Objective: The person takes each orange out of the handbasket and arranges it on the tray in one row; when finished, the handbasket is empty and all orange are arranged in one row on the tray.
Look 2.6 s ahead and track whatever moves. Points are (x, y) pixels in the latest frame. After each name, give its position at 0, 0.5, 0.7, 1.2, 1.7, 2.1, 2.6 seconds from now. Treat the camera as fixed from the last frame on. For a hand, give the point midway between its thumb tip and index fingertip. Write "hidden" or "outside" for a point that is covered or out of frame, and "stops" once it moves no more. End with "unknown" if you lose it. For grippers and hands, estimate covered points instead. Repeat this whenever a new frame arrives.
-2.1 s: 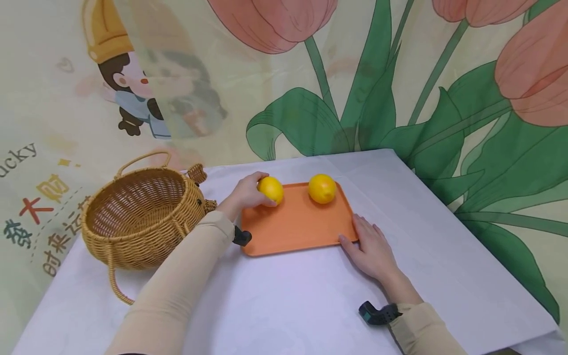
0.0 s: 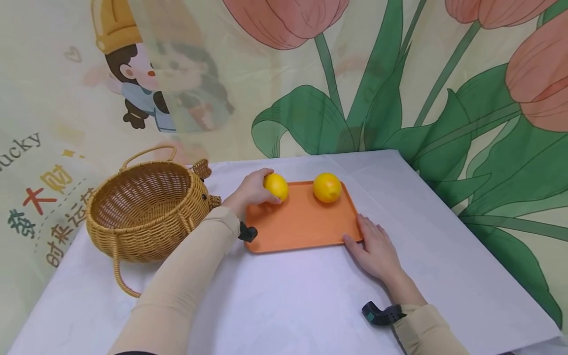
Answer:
left hand: (276, 185) (276, 186) (278, 186) (277, 186) (279, 187) (279, 184) (274, 171)

